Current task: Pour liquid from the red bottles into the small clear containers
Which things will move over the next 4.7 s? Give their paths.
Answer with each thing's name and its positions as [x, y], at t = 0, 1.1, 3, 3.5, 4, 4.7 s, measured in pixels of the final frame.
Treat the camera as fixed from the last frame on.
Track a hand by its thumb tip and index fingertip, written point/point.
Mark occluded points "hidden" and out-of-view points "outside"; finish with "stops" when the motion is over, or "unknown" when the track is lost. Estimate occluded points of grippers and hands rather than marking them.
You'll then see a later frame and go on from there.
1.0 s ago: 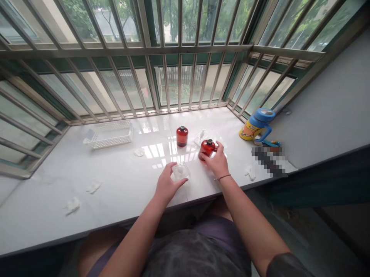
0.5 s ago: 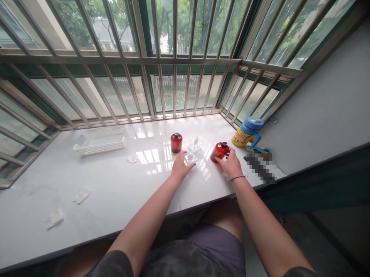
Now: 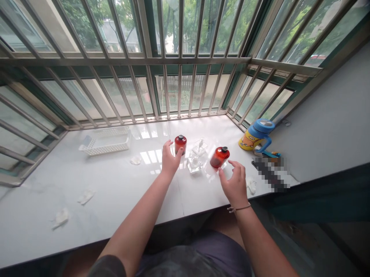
red bottle with black cap: [219, 158] [219, 158] [219, 158] [203, 144] stops
red bottle with black cap: [180, 145] [124, 194] [129, 193] stops
small square clear container: [195, 164] [195, 164] [195, 164] [195, 164] [195, 164] [172, 189]
faceted clear glass container: [199, 152] [191, 150] [180, 150] stops
left hand: [182, 150]/[174, 143] [135, 194]/[121, 187] unknown
right hand: [221, 169]/[229, 160] [191, 138]/[194, 138] [210, 172]/[211, 158] [203, 154]/[201, 141] [172, 181]/[171, 167] [166, 191]/[166, 181]

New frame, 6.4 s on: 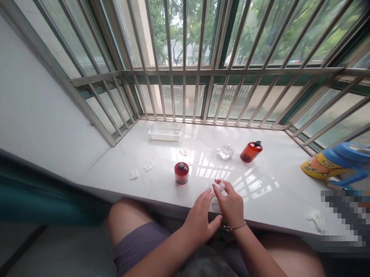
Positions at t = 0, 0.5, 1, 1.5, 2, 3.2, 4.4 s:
small square clear container: [217, 192] [214, 190] [212, 189] [199, 190] [208, 188] [208, 190] [208, 192]
left hand: [221, 221]/[215, 194] [204, 256]/[202, 249] [207, 232]/[208, 233] [196, 205]/[193, 186] [207, 192]/[209, 180] [213, 198]/[207, 181] [211, 198]/[210, 180]
right hand: [215, 185]/[218, 182] [213, 184]/[215, 180] [210, 183]/[211, 178] [200, 182]/[203, 178] [205, 184]/[207, 181] [217, 195]/[214, 183] [216, 194]/[222, 183]

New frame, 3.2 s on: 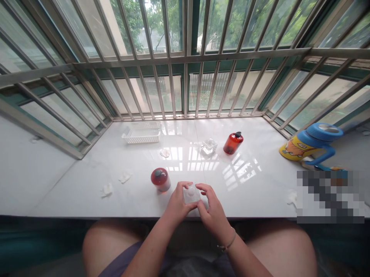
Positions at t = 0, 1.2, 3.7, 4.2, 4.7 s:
twisted white tissue strip: hidden [205, 201] [260, 177] stops

